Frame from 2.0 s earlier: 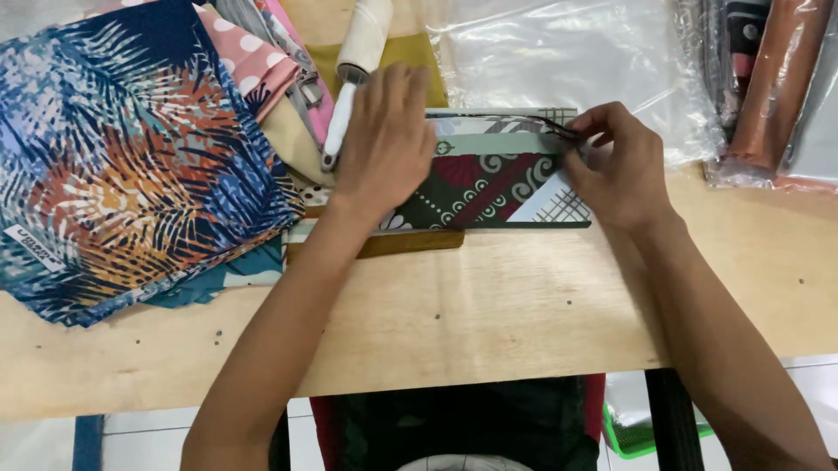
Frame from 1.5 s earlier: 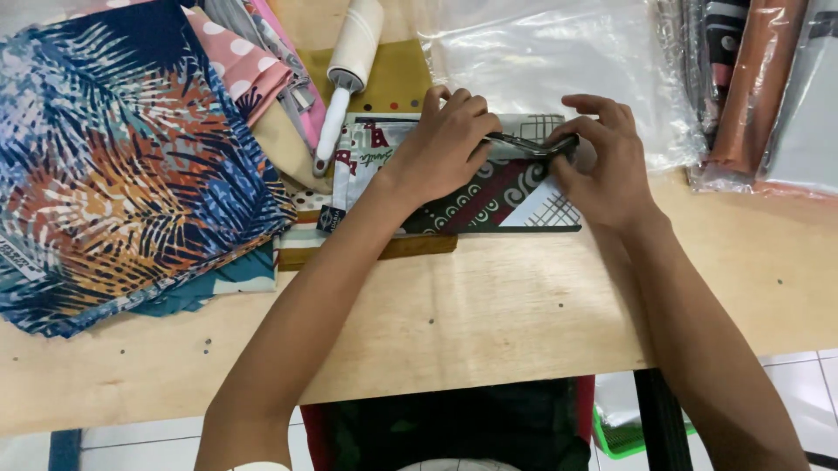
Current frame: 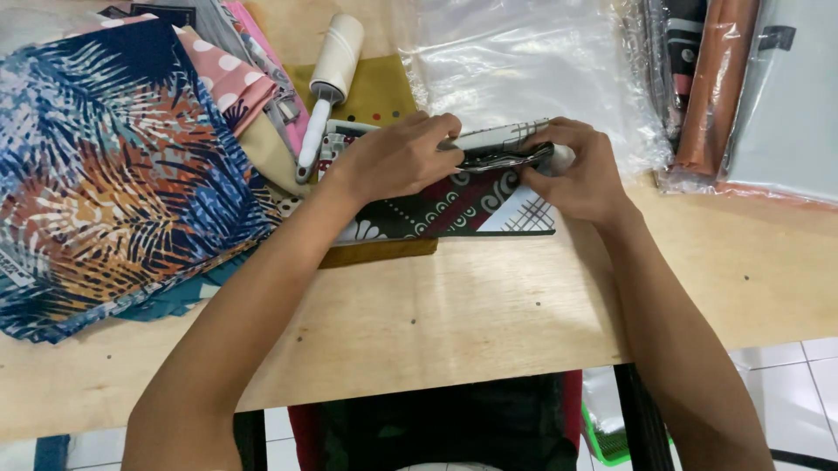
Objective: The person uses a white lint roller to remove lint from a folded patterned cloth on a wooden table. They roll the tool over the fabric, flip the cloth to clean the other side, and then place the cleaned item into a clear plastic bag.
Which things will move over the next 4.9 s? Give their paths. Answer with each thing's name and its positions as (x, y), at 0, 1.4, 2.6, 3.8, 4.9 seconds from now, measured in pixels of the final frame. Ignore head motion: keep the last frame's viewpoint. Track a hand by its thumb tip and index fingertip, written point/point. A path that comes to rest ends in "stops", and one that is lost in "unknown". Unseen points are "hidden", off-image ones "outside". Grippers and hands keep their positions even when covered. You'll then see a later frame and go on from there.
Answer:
white lint roller: (329, 89) (329, 89) (329, 89) (434, 72) (484, 128)
folded grey, green and maroon patterned cloth: (445, 194) (521, 45) (519, 130) (486, 135) (486, 135)
left hand: (448, 158)/(453, 151) (391, 44)/(370, 50) (402, 203)/(397, 187) (383, 155)/(386, 113) (419, 153)/(398, 93)
right hand: (522, 169)/(521, 154) (629, 65)/(645, 50) (363, 106)/(384, 131) (454, 158)/(472, 149) (504, 190)/(514, 139)

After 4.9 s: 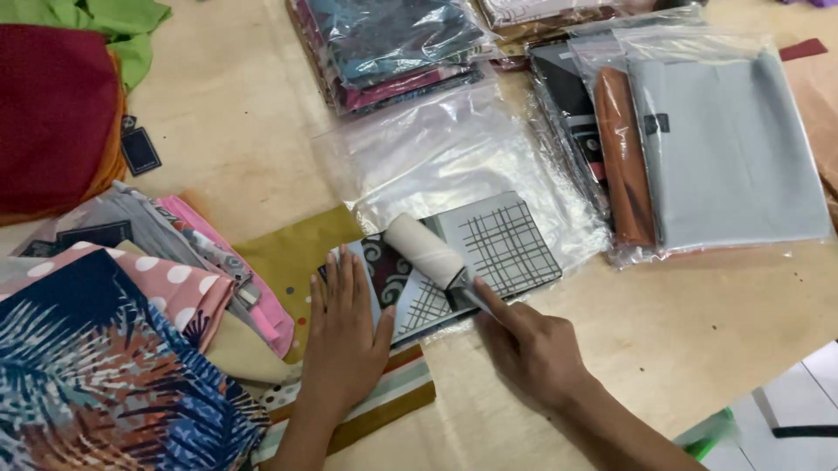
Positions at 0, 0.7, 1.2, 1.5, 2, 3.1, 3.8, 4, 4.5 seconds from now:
white lint roller: (448, 272) (462, 252) (451, 277) (526, 222) (472, 300) (486, 279) (544, 254) (476, 296) (488, 280)
right hand: (484, 324)/(480, 281) (491, 300)/(489, 265) (477, 315)/(472, 276) (538, 274)/(557, 239) (503, 347)/(512, 311) (518, 326)/(528, 291) (561, 308)/(573, 280) (511, 342)/(519, 299) (519, 324)/(536, 292)

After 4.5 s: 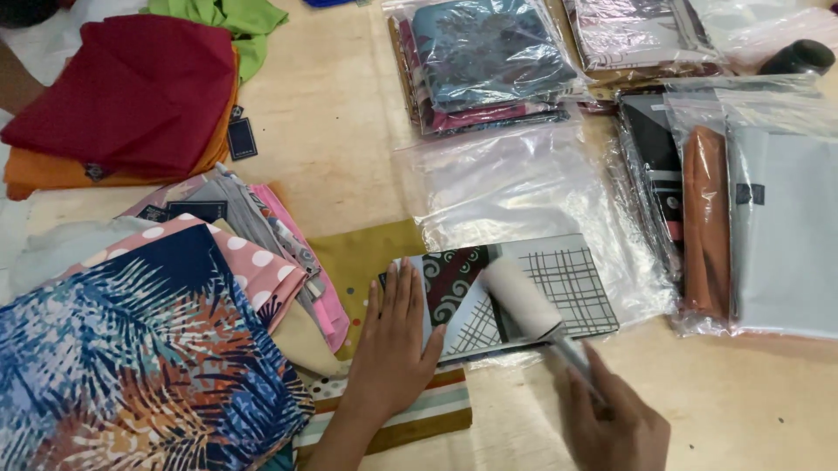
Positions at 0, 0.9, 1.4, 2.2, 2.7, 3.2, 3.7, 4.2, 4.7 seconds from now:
white lint roller: (541, 322) (535, 326) (572, 306) (566, 314) (628, 301) (479, 340) (501, 309) (377, 312) (380, 330)
left hand: (444, 326)/(417, 271) (443, 325)/(416, 270) (441, 325)/(413, 269) (441, 327)/(415, 271) (446, 328)/(415, 270) (501, 398)/(515, 397) (513, 358)/(484, 351) (400, 360)/(370, 365) (401, 377)/(380, 386)
right hand: (568, 373)/(589, 345) (564, 380)/(584, 347) (584, 356)/(605, 348) (586, 383)/(597, 356) (641, 380)/(646, 359) (546, 452)/(550, 420) (554, 285)/(544, 248) stops

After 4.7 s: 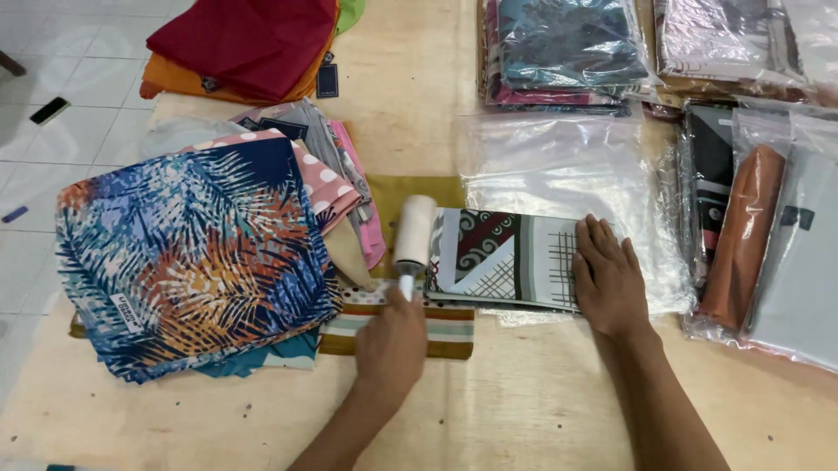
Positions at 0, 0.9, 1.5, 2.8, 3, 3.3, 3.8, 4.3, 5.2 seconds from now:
white lint roller: (411, 256) (472, 256) (441, 258) (481, 277) (418, 272) (414, 259) (397, 274) (446, 287) (437, 287)
left hand: (420, 299)/(400, 304) (470, 308)/(450, 308) (446, 306)/(431, 308) (482, 324)/(457, 330) (422, 314)/(402, 314) (421, 310)/(398, 308) (402, 318)/(379, 323) (446, 333)/(423, 329) (433, 334)/(410, 341)

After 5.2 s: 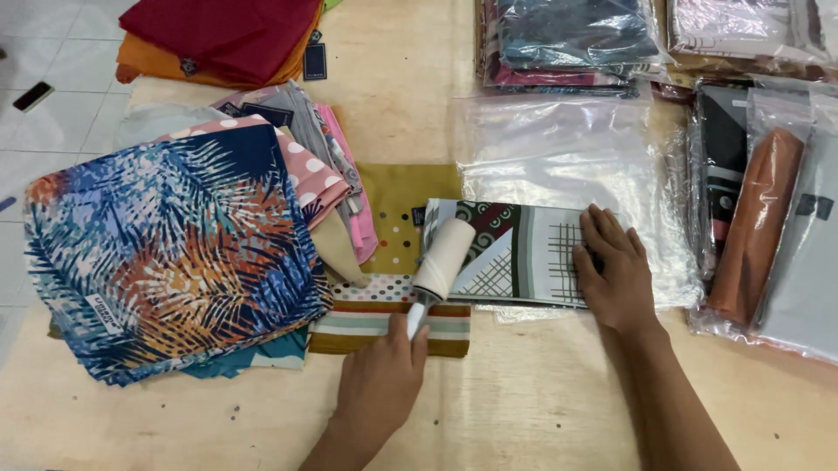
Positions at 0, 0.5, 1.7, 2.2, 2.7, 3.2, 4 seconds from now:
white lint roller: (432, 284) (455, 285) (398, 263) (410, 269) (458, 283) (464, 290) (483, 261)
left hand: (427, 333)/(403, 340) (454, 338)/(432, 338) (402, 314)/(383, 316) (410, 315)/(388, 321) (456, 330)/(435, 337) (463, 342)/(440, 342) (486, 304)/(459, 304)

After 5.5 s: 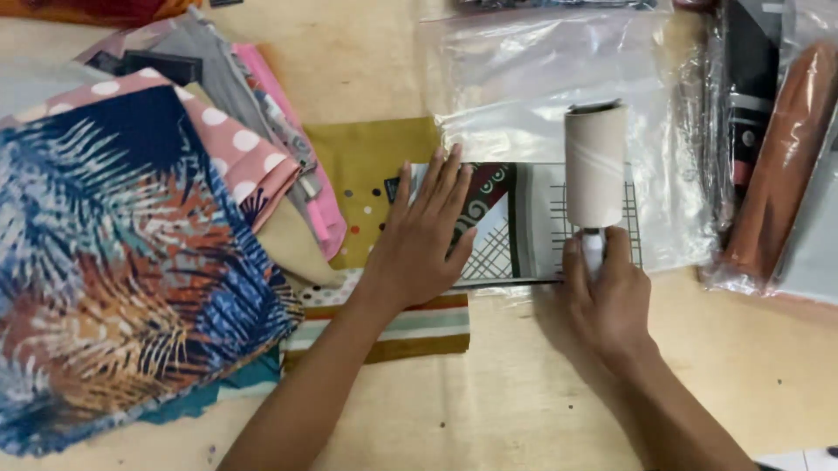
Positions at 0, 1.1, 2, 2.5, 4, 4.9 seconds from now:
white lint roller: (594, 209) (648, 244) (624, 252) (553, 244) (555, 236) (562, 241)
left hand: (477, 225)/(473, 165) (474, 228)/(460, 158) (477, 222)/(458, 152) (475, 230)/(461, 160) (477, 237)/(459, 172) (476, 237)/(458, 175)
right hand: (553, 245)/(579, 242) (629, 275)/(648, 306) (621, 276)/(614, 309) (569, 285)/(586, 270) (582, 287)/(597, 264) (577, 289)/(596, 266)

